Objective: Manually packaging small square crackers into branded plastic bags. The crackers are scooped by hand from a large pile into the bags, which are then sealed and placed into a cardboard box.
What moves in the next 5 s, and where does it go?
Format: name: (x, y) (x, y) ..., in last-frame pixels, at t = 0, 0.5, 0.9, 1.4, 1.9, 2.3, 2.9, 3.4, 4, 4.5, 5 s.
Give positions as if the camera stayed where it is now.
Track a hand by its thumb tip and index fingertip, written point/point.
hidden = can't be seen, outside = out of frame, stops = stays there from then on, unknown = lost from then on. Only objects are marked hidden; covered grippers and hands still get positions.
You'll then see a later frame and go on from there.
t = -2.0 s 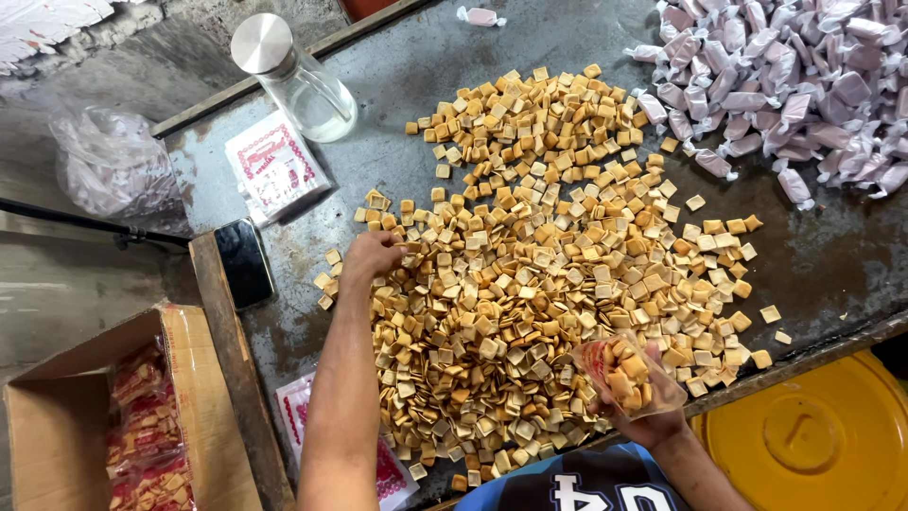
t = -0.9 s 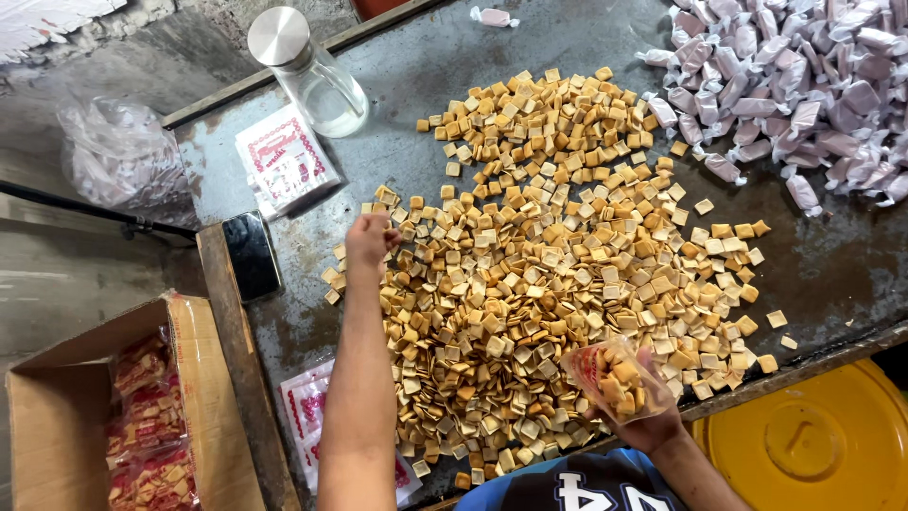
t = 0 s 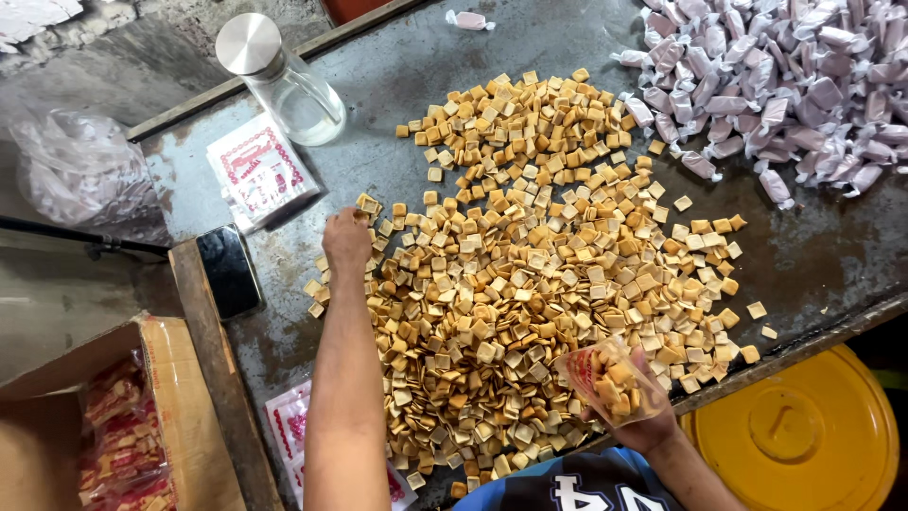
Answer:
red-printed plastic bag full of crackers: (610, 383) (608, 382) (617, 382) (610, 380) (608, 347) (631, 370) (681, 408) (710, 342) (692, 329) (627, 343) (574, 335)
left hand: (364, 221)/(356, 209) (340, 200)/(342, 205) (366, 201)/(364, 203) (389, 214)/(386, 215) (408, 265)/(398, 245) (608, 386)/(641, 382) (679, 430)/(732, 358) (724, 302)/(725, 322) (674, 321)/(680, 321) (630, 326)/(633, 332) (518, 368)/(509, 350)
right hand: (639, 349)/(587, 360) (633, 346)/(584, 359) (645, 350)/(593, 355) (637, 347)/(584, 354) (657, 309)/(611, 338) (673, 322)/(603, 326) (668, 338)/(618, 366) (707, 327)/(687, 315) (720, 312)/(705, 330) (634, 359)/(616, 319) (607, 351)/(586, 319)

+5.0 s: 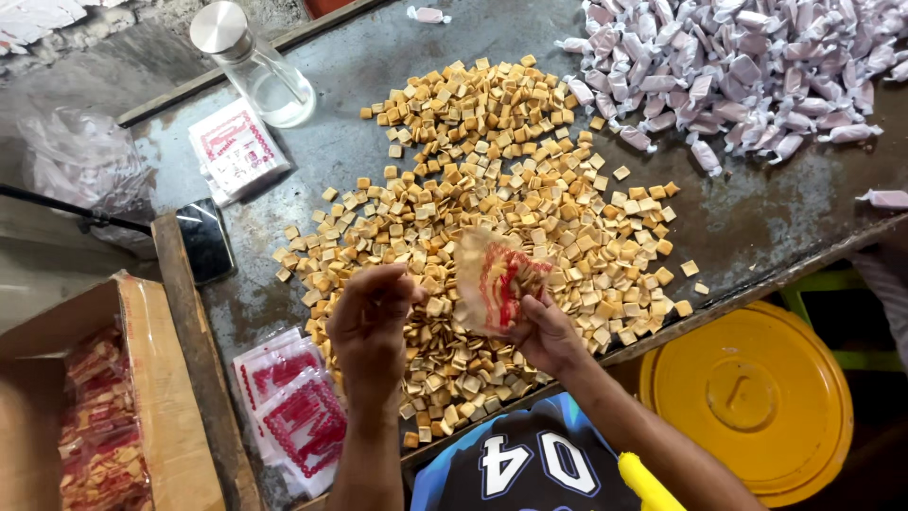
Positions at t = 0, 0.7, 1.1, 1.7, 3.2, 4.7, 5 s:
red-printed plastic bag full of crackers: (497, 282) (481, 339) (493, 318) (482, 300) (549, 326) (530, 274) (540, 282)
left hand: (416, 285)/(405, 266) (465, 338)/(464, 337) (479, 318)/(492, 300) (458, 296)/(462, 275) (396, 174)/(386, 173) (506, 249)/(509, 231) (551, 255)/(552, 248)
right hand: (524, 294)/(509, 269) (506, 314)/(475, 318) (534, 284)/(486, 298) (504, 268)/(476, 280) (575, 302)/(532, 311) (570, 256)/(519, 247) (574, 259)/(531, 274)

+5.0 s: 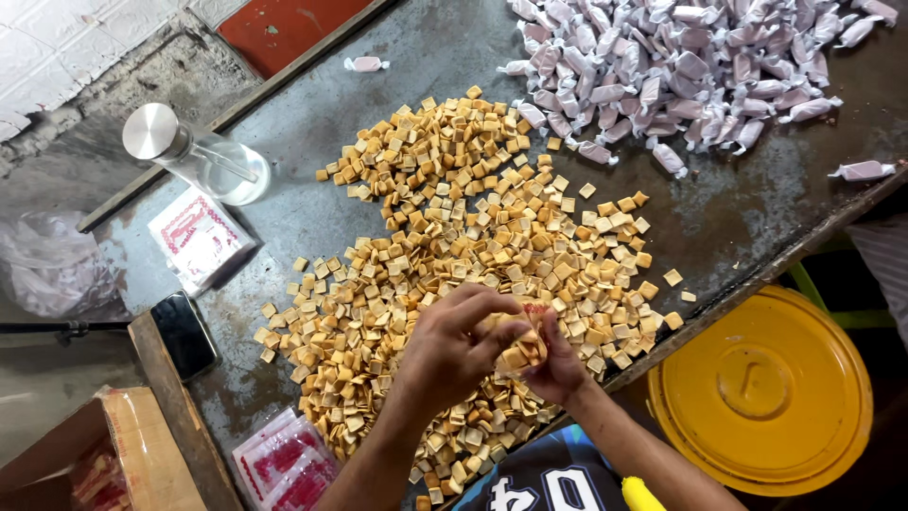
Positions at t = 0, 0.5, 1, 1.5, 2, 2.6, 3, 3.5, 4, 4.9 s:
red-printed plastic bag full of crackers: (519, 341) (516, 344) (492, 334) (504, 369) (517, 361) (523, 366) (527, 364) (443, 422) outside outside
left hand: (520, 324)/(521, 314) (468, 331)/(480, 326) (449, 333)/(476, 330) (499, 364)/(493, 356) (482, 353)/(500, 379) (483, 345)/(475, 352) (513, 364)/(516, 359) (409, 425)/(402, 430) outside outside
right hand: (553, 300)/(513, 324) (552, 300)/(495, 312) (550, 312)/(501, 305) (531, 329)/(509, 348) (539, 320)/(552, 310) (541, 344)/(541, 341) (531, 363)/(522, 348) (453, 394)/(443, 390) (373, 421)/(370, 412) outside

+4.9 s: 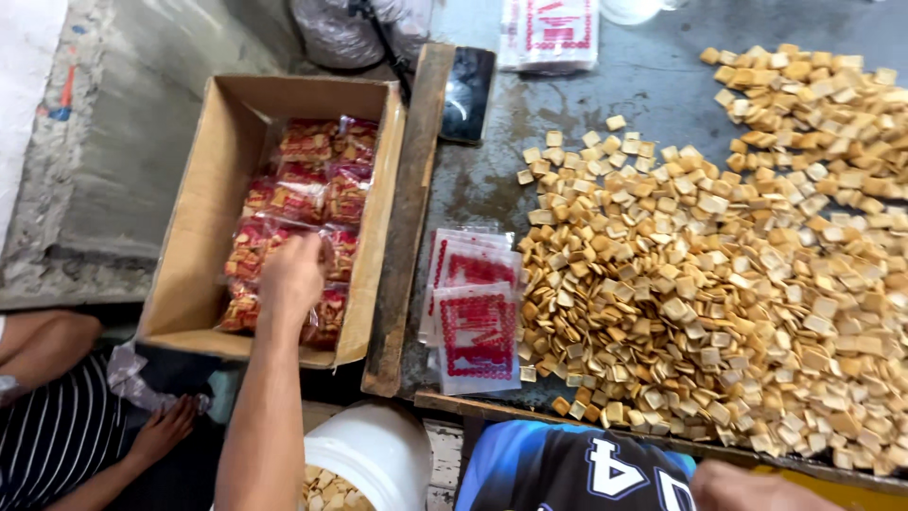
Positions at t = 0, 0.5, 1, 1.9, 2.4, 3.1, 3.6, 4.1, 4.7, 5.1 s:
red-printed plastic bag full of crackers: (295, 253) (257, 229) stops
clear plastic bag with red print: (477, 338) (477, 338) (480, 325) (860, 351) (816, 362) (815, 344) (804, 363) (872, 348) (868, 376) (868, 380)
small heap of square crackers: (816, 111) (816, 111) (816, 111) (816, 111) (816, 111) (816, 111) (816, 111) (816, 111) (804, 157) (842, 174)
left hand: (321, 265)/(323, 258) (481, 281)/(483, 277) (453, 261)/(454, 262) (745, 300)/(744, 289) (768, 351)/(761, 352) (742, 351)/(725, 324) (765, 368)/(798, 322) (858, 246)/(897, 225) (829, 173)/(805, 141) outside

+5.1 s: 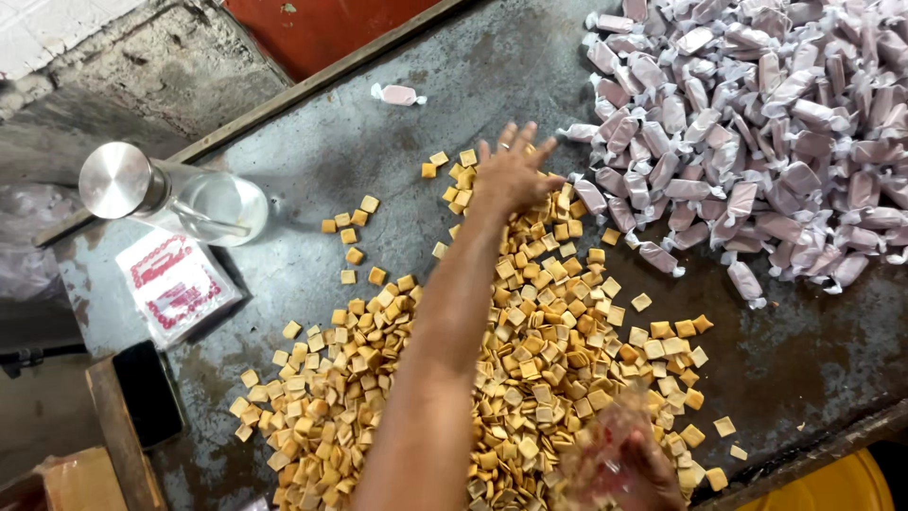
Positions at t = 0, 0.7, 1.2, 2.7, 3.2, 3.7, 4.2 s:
clear plastic bag with red print: (607, 447) (607, 457) (600, 449) (578, 461) (580, 470) (574, 460) (573, 456)
small heap of square crackers: (519, 227) (546, 296) (558, 321) hidden hidden hidden hidden
left hand: (568, 178)/(554, 136) (605, 253)/(597, 213) (628, 308)/(629, 256) (333, 308)/(329, 294) (345, 274)/(339, 276) (341, 294)/(333, 290) (346, 278)/(342, 279)
right hand: (634, 436)/(614, 415) (637, 445)/(632, 458) (630, 437)/(627, 444) (600, 449)/(586, 416) (609, 457)/(596, 426) (601, 447)/(597, 443) (600, 446)/(593, 431)

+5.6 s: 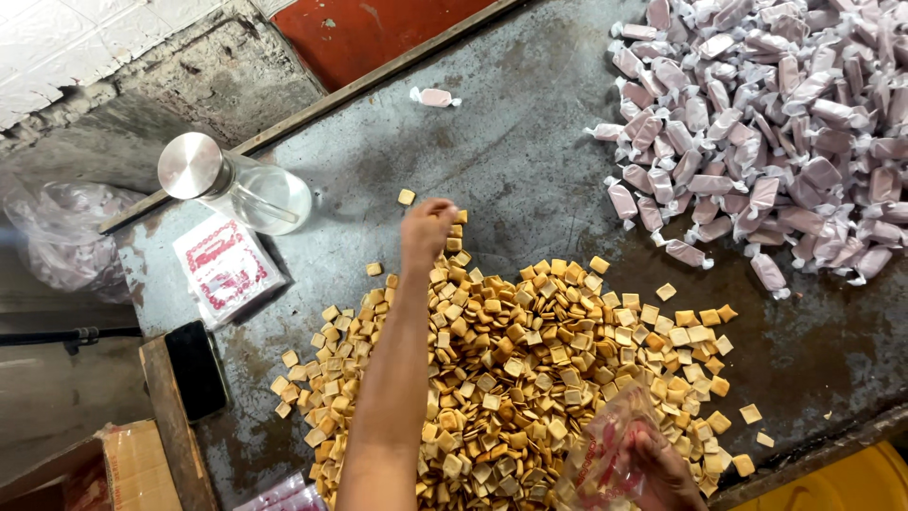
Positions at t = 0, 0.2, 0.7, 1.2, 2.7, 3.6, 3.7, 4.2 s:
clear plastic bag with red print: (607, 451) (612, 451) (600, 421) (591, 457) (619, 461) (618, 459) (619, 460) (622, 465)
left hand: (455, 212)/(454, 211) (470, 222)/(463, 217) (481, 335)/(480, 331) (561, 505)/(570, 476) (417, 249)/(421, 248) (468, 245)/(453, 244) (466, 246)/(454, 246) (435, 214)/(440, 217)
right hand: (638, 438)/(633, 439) (644, 436)/(635, 442) (633, 426)/(625, 434) (609, 451)/(602, 446) (626, 418)/(596, 397) (625, 418)/(600, 397) (626, 417)/(602, 398) (636, 420)/(612, 401)

